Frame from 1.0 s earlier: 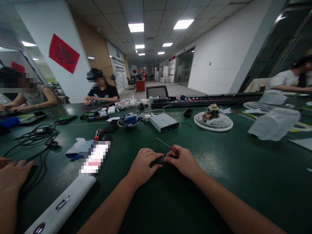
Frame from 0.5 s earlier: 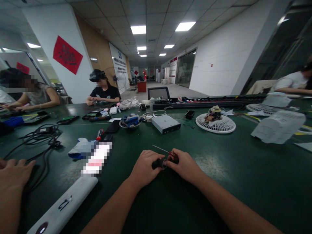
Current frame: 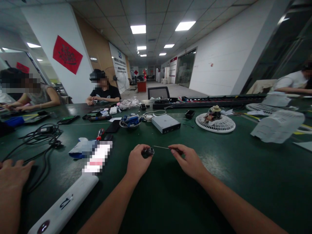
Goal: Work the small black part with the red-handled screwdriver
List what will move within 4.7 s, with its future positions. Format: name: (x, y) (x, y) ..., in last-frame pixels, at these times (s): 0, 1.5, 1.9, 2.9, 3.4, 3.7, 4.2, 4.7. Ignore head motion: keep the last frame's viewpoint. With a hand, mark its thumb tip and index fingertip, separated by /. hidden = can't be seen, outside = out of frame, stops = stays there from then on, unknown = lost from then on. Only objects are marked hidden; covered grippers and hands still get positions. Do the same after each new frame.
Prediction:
red-handled screwdriver: (170, 149) (172, 152) (172, 155) (167, 150) (180, 141) (181, 142) (172, 149) (170, 151)
small black cylindrical part: (147, 153) (150, 155) (151, 155) (148, 154) (152, 157) (155, 159) (158, 163) (159, 162)
small round metal cap: (152, 151) (156, 153) (157, 155) (167, 153) (172, 152) (170, 156) (165, 161) hidden
left hand: (151, 155)/(151, 149) (154, 157)/(157, 151) (154, 157)/(157, 152) (151, 156)/(153, 150) (155, 159)/(158, 153) (158, 162)/(161, 155) (161, 166)/(165, 158) (162, 165)/(167, 155)
right hand: (173, 150)/(168, 148) (173, 152)/(170, 153) (172, 152)/(171, 156) (169, 157)/(166, 149) (173, 148)/(178, 151) (168, 153)/(180, 152) (166, 160)/(171, 158) (165, 160)/(172, 161)

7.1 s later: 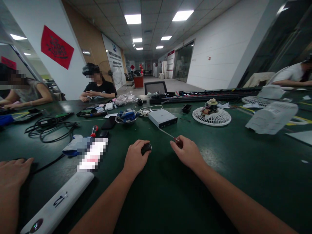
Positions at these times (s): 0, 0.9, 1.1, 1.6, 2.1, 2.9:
red-handled screwdriver: (174, 138) (176, 138) (176, 138) (185, 122) (182, 115) (194, 117)
right hand: (171, 142)/(175, 146) (176, 145)/(177, 144) (175, 145)/(177, 144) (184, 130)/(183, 126) (182, 119)/(182, 120) (182, 123)/(192, 124)

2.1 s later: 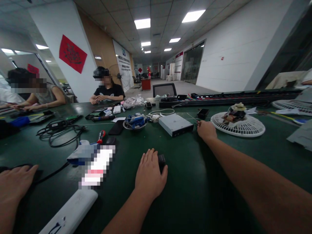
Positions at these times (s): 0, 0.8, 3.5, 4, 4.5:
red-handled screwdriver: (198, 122) (218, 127) (190, 156) (188, 157) (189, 159)
small black cylindrical part: (161, 162) (161, 159) (169, 174) (170, 173) (153, 164)
small round metal cap: hidden hidden hidden (174, 173) (160, 162)
right hand: (198, 126)/(198, 127) (201, 133)/(216, 135) (177, 171)/(175, 164) (174, 174)/(174, 167) (191, 159)/(189, 166)

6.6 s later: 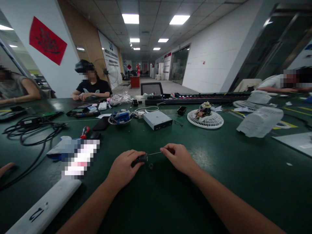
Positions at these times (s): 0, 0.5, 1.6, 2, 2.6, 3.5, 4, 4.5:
red-handled screwdriver: (162, 152) (155, 153) (162, 154) (162, 155) (162, 167) (160, 150) (160, 152) (161, 155)
small black cylindrical part: (139, 159) (131, 152) (146, 164) (147, 166) (149, 171) (135, 157) (137, 158) (138, 160)
small round metal cap: (151, 166) hidden (152, 163) (152, 164) (147, 160) (141, 155) (143, 156) (144, 159)
left hand: (141, 162)/(146, 154) (134, 153)/(134, 146) (150, 169)/(151, 161) (151, 171)/(152, 161) (153, 178)/(155, 170) (142, 160)/(140, 153) (143, 162)/(141, 155) (144, 163)/(142, 156)
right hand: (161, 150)/(162, 155) (151, 167)/(155, 162) (153, 162)/(160, 161) (152, 164)/(161, 164) (155, 168)/(161, 170) (163, 150)/(158, 149) (162, 152)/(157, 152) (160, 153)/(157, 155)

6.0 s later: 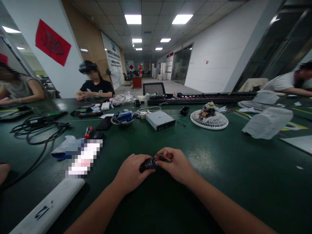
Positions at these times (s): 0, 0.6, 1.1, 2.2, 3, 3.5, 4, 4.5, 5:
red-handled screwdriver: (163, 156) (161, 157) (160, 151) (164, 152) (173, 145) (167, 148) (161, 153) (158, 152) (161, 152)
small black cylindrical part: (147, 164) (148, 168) (145, 159) (141, 160) (137, 155) (146, 163) (147, 165) (147, 164) (136, 156)
small round metal cap: (155, 162) (156, 168) (150, 158) (147, 159) (154, 158) (159, 157) (154, 164) (154, 164) (142, 154)
left hand: (153, 171)/(152, 160) (154, 175)/(155, 163) (149, 162)/(149, 155) (146, 165)/(147, 154) (142, 158)/(140, 149) (150, 168)/(151, 157) (153, 171)/(153, 160) (151, 169)/(152, 160) (141, 159)/(139, 152)
right hand: (157, 162)/(165, 162) (156, 165)/(162, 163) (162, 149)/(163, 161) (164, 152)/(162, 156) (172, 156)/(176, 153) (160, 161)/(160, 156) (157, 162)/(157, 160) (157, 158)/(159, 163) (165, 153)/(159, 151)

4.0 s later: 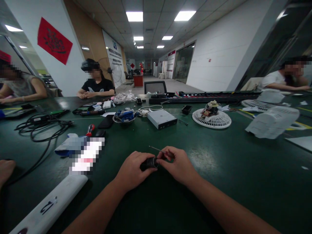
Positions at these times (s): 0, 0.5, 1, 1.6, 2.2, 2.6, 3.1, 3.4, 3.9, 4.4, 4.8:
red-handled screwdriver: (163, 151) (160, 150) (163, 151) (165, 153) (167, 153) (167, 154) (167, 151) (169, 149) (164, 152) (161, 154) (163, 158)
small black cylindrical part: (149, 163) (148, 162) (138, 154) (140, 156) (143, 158) (143, 159) (143, 159) (141, 156) (139, 155) (149, 165) (150, 167)
small round metal cap: (156, 162) (156, 162) (144, 153) (147, 156) (149, 158) (150, 158) (154, 162) (154, 162) (161, 167) (156, 164) (157, 167)
left hand: (154, 169)/(155, 159) (153, 167)/(154, 158) (143, 157)/(140, 150) (145, 161)/(145, 153) (147, 163)/(147, 154) (148, 164)/(148, 154) (148, 164)/(149, 154) (146, 159)/(145, 150) (145, 158)/(144, 150) (153, 172)/(155, 160) (156, 175)/(159, 162)
right hand: (159, 161)/(159, 159) (159, 156)/(161, 161) (167, 151)/(161, 150) (166, 152)/(163, 153) (168, 152)/(165, 154) (168, 152)/(165, 155) (168, 151)/(166, 154) (169, 148)/(171, 154) (162, 169)/(166, 162) (157, 163)/(161, 160) (157, 166)/(165, 164)

